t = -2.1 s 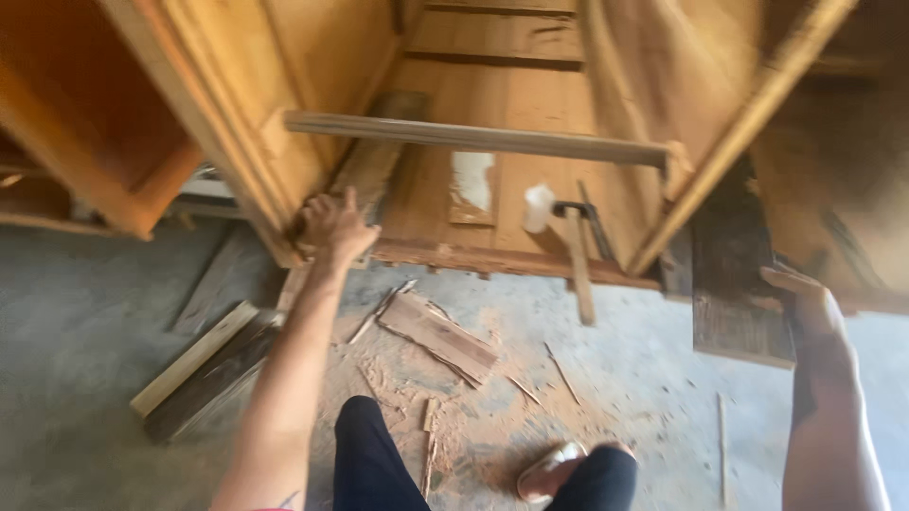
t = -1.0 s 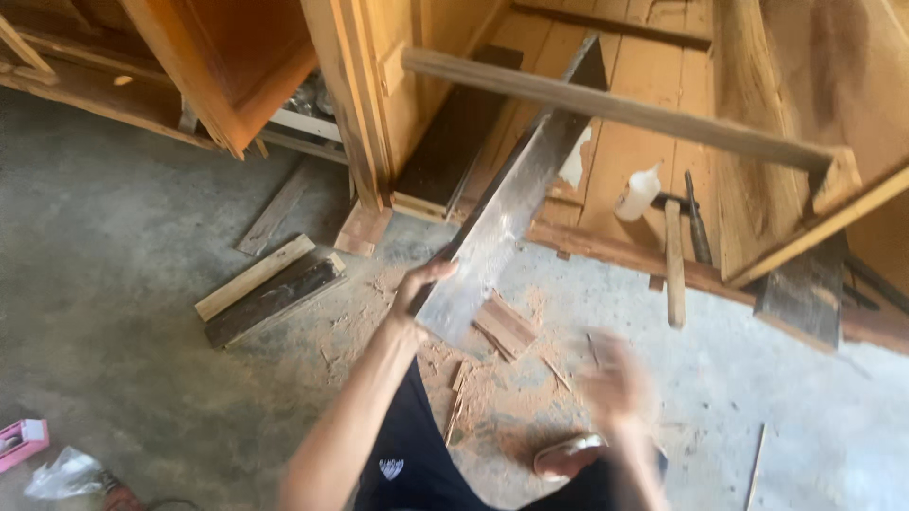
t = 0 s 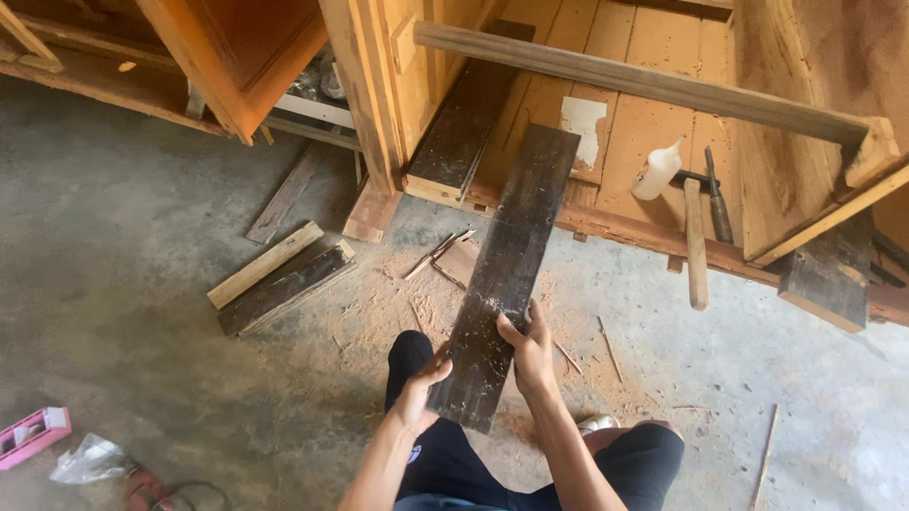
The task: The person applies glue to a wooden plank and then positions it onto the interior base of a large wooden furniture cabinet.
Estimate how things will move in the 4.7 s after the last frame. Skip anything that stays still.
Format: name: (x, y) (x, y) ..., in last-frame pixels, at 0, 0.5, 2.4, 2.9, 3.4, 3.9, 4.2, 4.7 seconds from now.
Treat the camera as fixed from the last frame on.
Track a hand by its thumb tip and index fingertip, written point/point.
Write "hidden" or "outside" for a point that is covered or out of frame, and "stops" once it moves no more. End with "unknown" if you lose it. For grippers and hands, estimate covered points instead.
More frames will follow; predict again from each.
dark wooden plank with sawdust specks: (507, 273) (495, 243) hidden hidden (489, 230) (490, 252) (495, 261) (497, 257)
left hand: (451, 365)/(462, 342) (455, 328)/(459, 312) unknown
right hand: (497, 314)/(506, 295) (599, 193)/(610, 176) (703, 127)/(710, 128) (712, 121)/(712, 124) (723, 116)/(710, 127) (694, 103)/(683, 101) (562, 189)/(558, 192) (541, 190)/(538, 190)

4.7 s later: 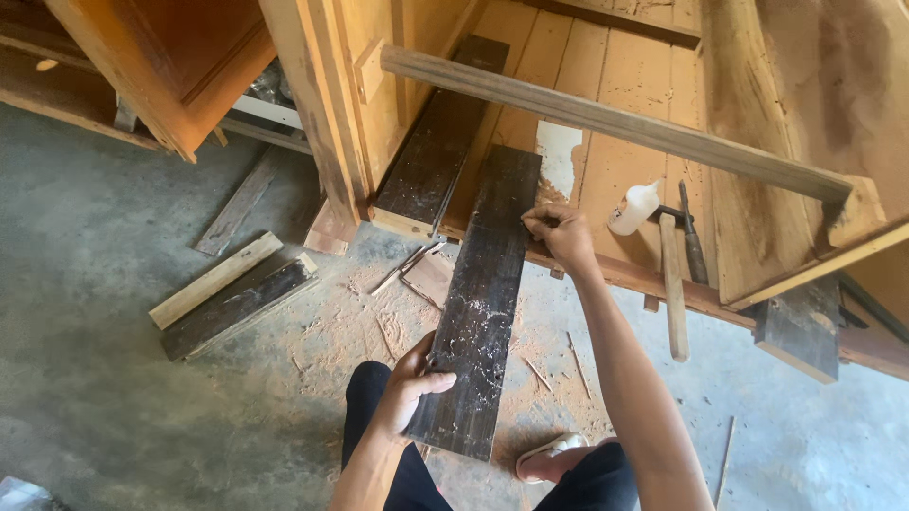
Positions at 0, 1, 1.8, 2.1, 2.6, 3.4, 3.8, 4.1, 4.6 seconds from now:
white plastic glue bottle: (635, 209) (635, 209) (635, 209) (635, 209) (639, 205) (609, 214) (593, 218) stops
right hand: (527, 220)/(524, 220) (549, 234)/(521, 216) (553, 237)/(524, 220) (586, 224)/(580, 200) (614, 207)/(652, 202) (611, 216)/(621, 206) (597, 207)/(603, 209) stops

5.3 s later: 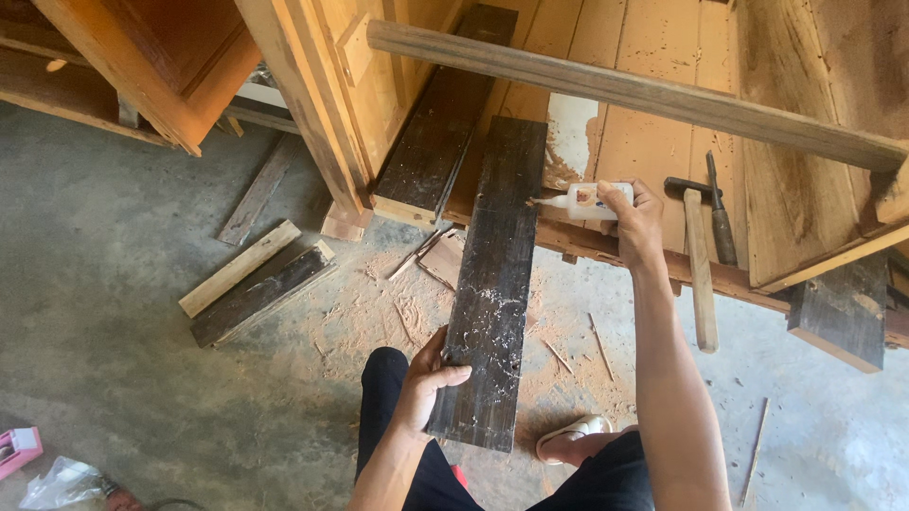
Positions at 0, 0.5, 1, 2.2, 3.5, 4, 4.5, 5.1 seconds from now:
dark wooden plank with sawdust specks: (494, 278) (494, 278) (496, 279) (494, 278) (500, 270) (487, 283) (497, 258) (498, 258)
white plastic glue bottle: (595, 202) (595, 201) (594, 202) (637, 176) (632, 183) stops
left hand: (466, 372)/(473, 334) (464, 370)/(471, 333) (466, 370)/(470, 333) (463, 365)/(451, 304) (495, 227)/(473, 184) (490, 224)/(467, 183) (494, 225)/(474, 186) (495, 222)/(474, 179)
right hand: (603, 184)/(609, 191) (600, 185)/(606, 192) (601, 184)/(605, 190) (651, 167)/(639, 170) (662, 183)/(713, 167) (744, 116)/(745, 104) (732, 135)/(725, 141) (656, 61)/(653, 76)

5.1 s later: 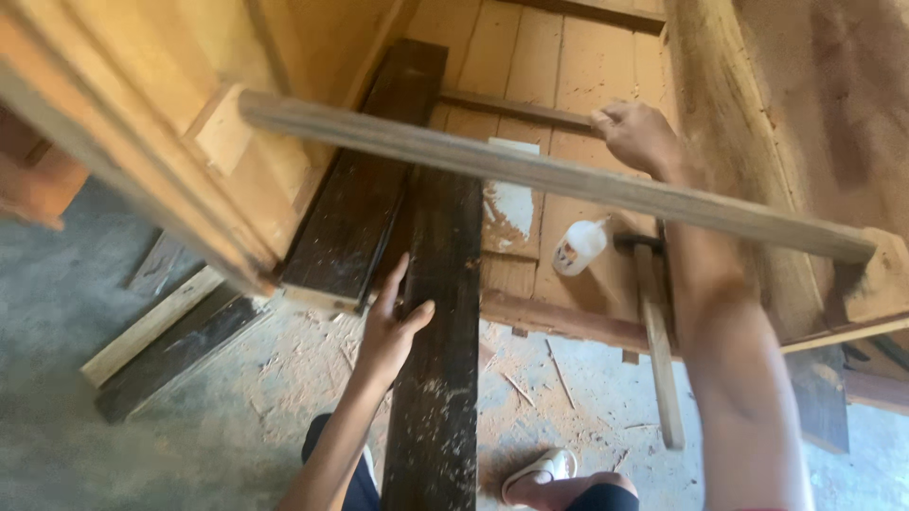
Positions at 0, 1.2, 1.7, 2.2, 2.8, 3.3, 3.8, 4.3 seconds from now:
right hand: (593, 114)/(591, 126) (509, 236)/(515, 226) (519, 199)/(531, 199) (441, 240)/(440, 232) (425, 251)/(416, 252) (439, 261)/(416, 253) (430, 290)/(418, 249) (425, 295)/(421, 257)

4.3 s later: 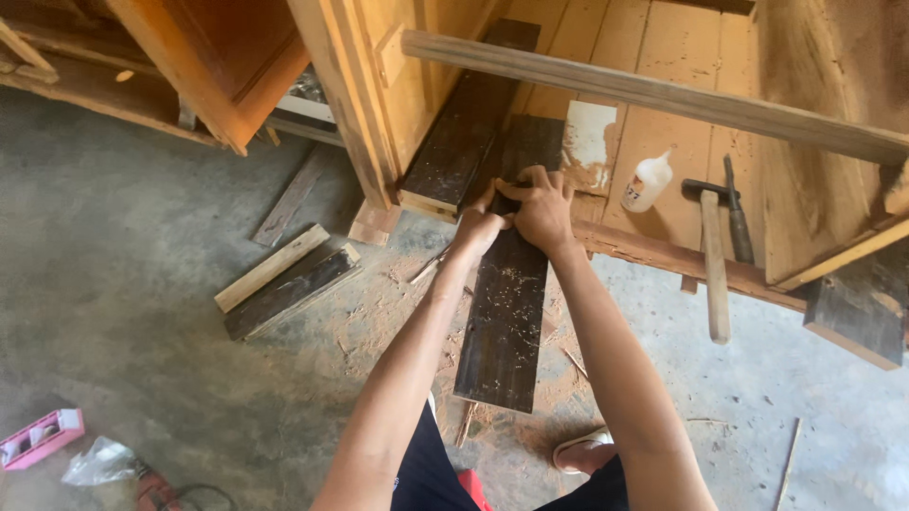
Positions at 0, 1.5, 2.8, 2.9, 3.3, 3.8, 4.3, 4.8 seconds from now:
right hand: (504, 224)/(504, 192) (501, 218)/(526, 169) (533, 201)/(515, 164) (526, 206)/(511, 166) (531, 206)/(508, 180) stops

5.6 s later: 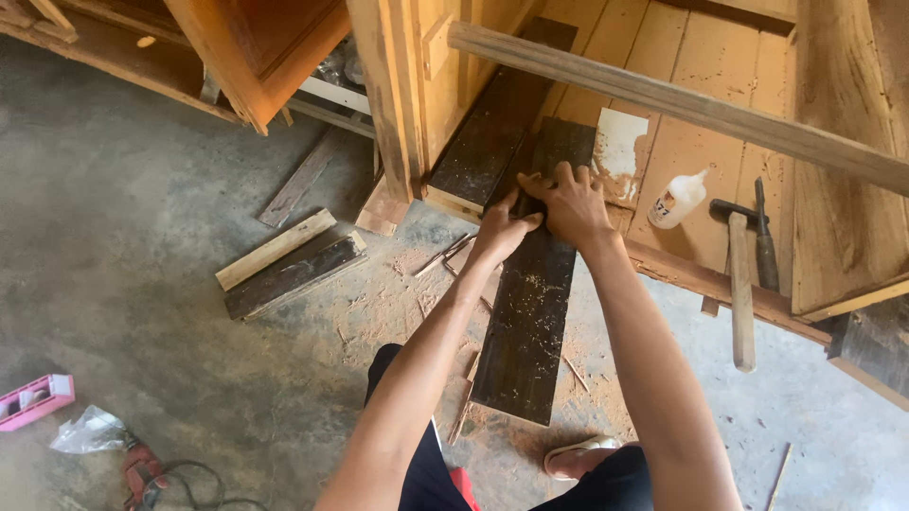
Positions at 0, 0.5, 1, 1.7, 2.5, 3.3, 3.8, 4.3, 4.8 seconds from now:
white plastic glue bottle: (677, 200) (677, 200) (683, 191) (604, 194) (591, 192) (585, 190) (580, 184) (698, 187) (705, 204)
left hand: (550, 216)/(524, 187) (542, 216)/(519, 190) (540, 215)/(514, 189) (544, 217)/(519, 192) (543, 218)/(517, 192) (542, 219)/(513, 192) (542, 221)/(513, 193) (547, 218)/(516, 189) (546, 224)/(528, 217)
right hand: (550, 207)/(525, 182) (637, 213)/(641, 192) (647, 192)/(694, 184) (611, 186)/(617, 182) (595, 176)/(602, 188) (577, 175)/(591, 183) (572, 177)/(595, 183) (668, 191)/(716, 185) (665, 205)/(708, 199)

